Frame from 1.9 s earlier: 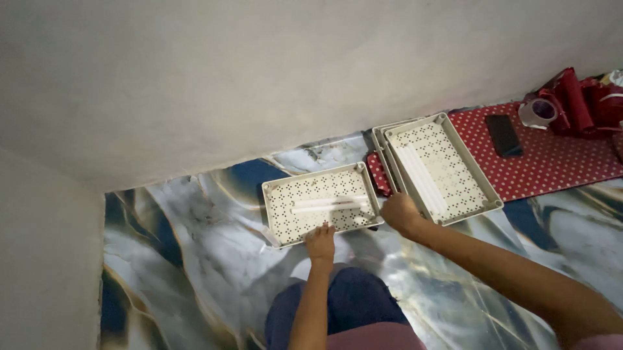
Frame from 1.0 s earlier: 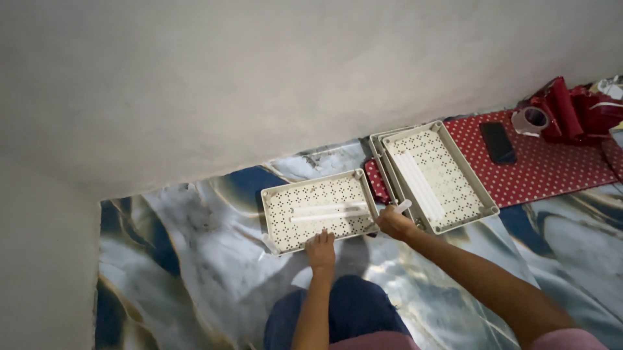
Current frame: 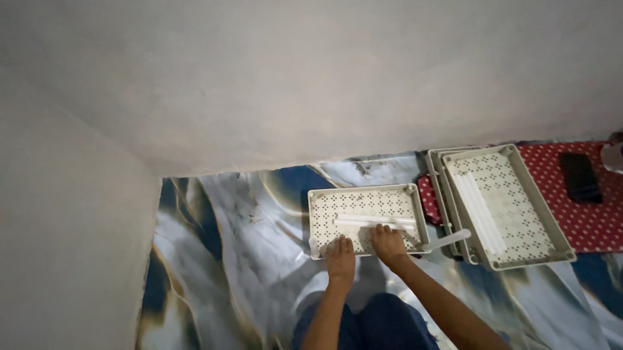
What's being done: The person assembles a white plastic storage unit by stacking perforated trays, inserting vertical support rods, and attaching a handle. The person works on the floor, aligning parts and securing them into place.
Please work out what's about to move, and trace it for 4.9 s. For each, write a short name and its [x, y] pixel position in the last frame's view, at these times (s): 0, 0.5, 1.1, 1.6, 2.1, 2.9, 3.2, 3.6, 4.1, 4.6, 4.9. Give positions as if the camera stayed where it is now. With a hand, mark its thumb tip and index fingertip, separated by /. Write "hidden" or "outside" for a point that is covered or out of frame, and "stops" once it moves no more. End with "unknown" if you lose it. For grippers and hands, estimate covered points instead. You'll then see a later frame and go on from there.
white plastic support rod: [375, 218] [373, 214] [343, 196] [321, 181] [315, 176] [309, 178] stops
white plastic support rod: [372, 225] [372, 225] [372, 225] [372, 225] [372, 227] [371, 230] [365, 213] [423, 168] [428, 189] [429, 192] [421, 185]
right hand: [377, 239]/[376, 232] [376, 230]/[374, 223] [341, 201]/[342, 192] [317, 188]/[319, 186] [312, 181]/[308, 176] [375, 236]/[374, 226] [374, 214]/[371, 207] [428, 175]/[429, 172] [448, 197]/[438, 187] [451, 197]/[439, 191] [433, 183]/[435, 173]

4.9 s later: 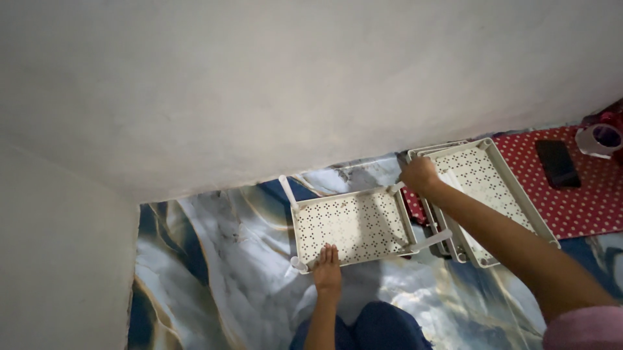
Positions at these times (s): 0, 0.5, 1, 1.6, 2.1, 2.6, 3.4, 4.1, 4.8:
white perforated shelf tray: [489, 201] [489, 201] [489, 201] [489, 201] [489, 201] [486, 208] [528, 190] [447, 159] [363, 178]
white plastic support rod: hidden hidden hidden hidden hidden hidden hidden [464, 121] [357, 153]
left hand: [334, 259]/[333, 241] [332, 261]/[332, 242] [334, 258]/[332, 241] [338, 266]/[340, 241] [415, 276]/[429, 260] [450, 281]/[463, 255] [484, 253]/[507, 237] [343, 163]/[323, 152] [279, 210]/[287, 204]
right hand: [415, 180]/[415, 170] [401, 172]/[398, 166] [400, 172]/[399, 168] [463, 235]/[460, 224] [502, 265]/[491, 264] [493, 247]/[481, 251] [560, 236]/[549, 238] [536, 206]/[515, 202] [446, 183]/[439, 182]

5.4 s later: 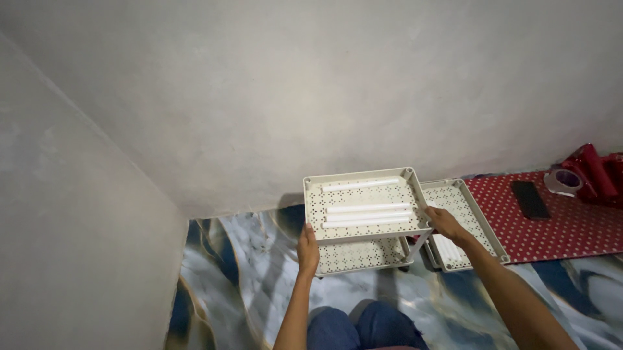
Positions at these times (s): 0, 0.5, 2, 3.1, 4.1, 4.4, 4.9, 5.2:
left hand: [308, 226]/[311, 222] [305, 230]/[313, 228] [306, 240]/[308, 244] [305, 236]/[301, 237] [405, 241]/[423, 223] stops
right hand: [424, 205]/[423, 211] [425, 207]/[426, 207] [423, 212]/[424, 220] [428, 206]/[422, 224] [421, 241]/[421, 243] [420, 242]/[422, 244] [426, 223]/[419, 237] [426, 223]/[419, 239]

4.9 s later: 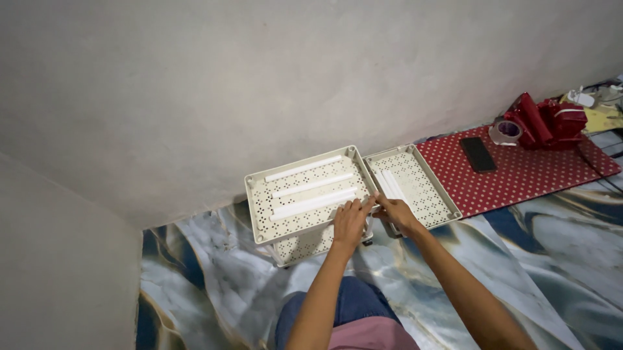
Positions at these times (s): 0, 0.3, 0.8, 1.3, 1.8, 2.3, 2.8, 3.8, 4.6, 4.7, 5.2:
white perforated base tray with wheels: [310, 246] [310, 246] [310, 246] [297, 256] [306, 261] [296, 263] [306, 270] [306, 270] [306, 270] [306, 270] [296, 276]
white perforated shelf tray: [311, 194] [310, 193] [305, 196] [300, 204] [288, 209] [265, 211] [269, 216] [268, 219] [273, 211] [270, 215] [267, 215]
white plastic support rod: [304, 168] [304, 168] [303, 170] [306, 179] [305, 186] [288, 194] [275, 208] [270, 217] stops
white plastic support rod: [312, 185] [312, 183] [309, 188] [306, 198] [293, 209] [260, 217] [260, 225] [259, 228] [262, 223] stops
left hand: [359, 217]/[373, 194] [360, 218]/[372, 195] [357, 224]/[364, 217] [339, 242]/[351, 238] [304, 260]/[313, 259] [260, 249]/[275, 232] [323, 242]/[328, 221] [318, 255]/[325, 235] [275, 254]/[263, 244] [261, 260]/[243, 256] [252, 272]/[261, 279]
right hand: [378, 194]/[375, 208] [379, 194]/[376, 210] [375, 205]/[371, 215] [367, 226]/[357, 233] [331, 253]/[324, 258] [332, 239]/[333, 222] [327, 243]/[331, 238] [326, 253]/[324, 241] [327, 226]/[329, 242] [321, 226]/[329, 247] [318, 224]/[328, 245]

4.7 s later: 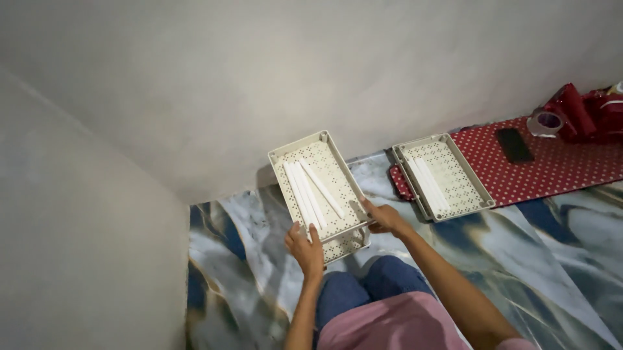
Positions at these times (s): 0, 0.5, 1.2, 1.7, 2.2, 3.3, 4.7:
white perforated base tray with wheels: [343, 246] [336, 246] [335, 246] [324, 241] [339, 217] hidden [333, 239]
white perforated shelf tray: [319, 187] [315, 186] [322, 186] [321, 180] [316, 180] [318, 183] [349, 190]
white plastic support rod: [321, 188] [318, 187] [323, 186] [327, 180] hidden [326, 178] [350, 205]
white plastic support rod: [311, 194] [308, 194] [311, 192] [315, 180] hidden [317, 171] [345, 193]
left hand: [313, 225]/[296, 221] [301, 237]/[307, 244] [297, 233]/[306, 237] [278, 209]/[280, 215] [327, 163]/[325, 155] [373, 161]/[379, 144] [395, 224]/[418, 198]
right hand: [366, 199]/[370, 220] [362, 197]/[369, 219] [365, 202]/[365, 218] [351, 213]/[352, 236] [375, 185]/[366, 186] [378, 160]/[378, 151] [409, 212]/[413, 204]

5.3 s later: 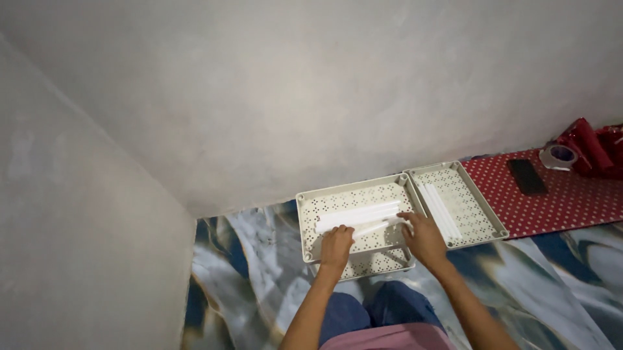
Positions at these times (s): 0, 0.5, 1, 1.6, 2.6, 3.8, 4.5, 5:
white plastic support rod: [370, 229] [321, 201] [290, 222] [293, 234] stops
white plastic support rod: [358, 219] [358, 219] [358, 219] [358, 219] [346, 211] [411, 179] [446, 195] [453, 197]
left hand: [351, 241]/[351, 233] [326, 225]/[321, 216] [297, 245]/[292, 235] [295, 252]/[295, 243] [281, 257]/[281, 253] [403, 218]/[403, 207] [423, 231]/[424, 219] [420, 231]/[424, 222]
right hand: [402, 226]/[400, 215] [345, 241]/[342, 225] [302, 255]/[298, 248] [297, 263]/[304, 252] [372, 207]/[362, 196] [403, 213]/[403, 201] [428, 224]/[436, 218] [427, 220]/[441, 217]

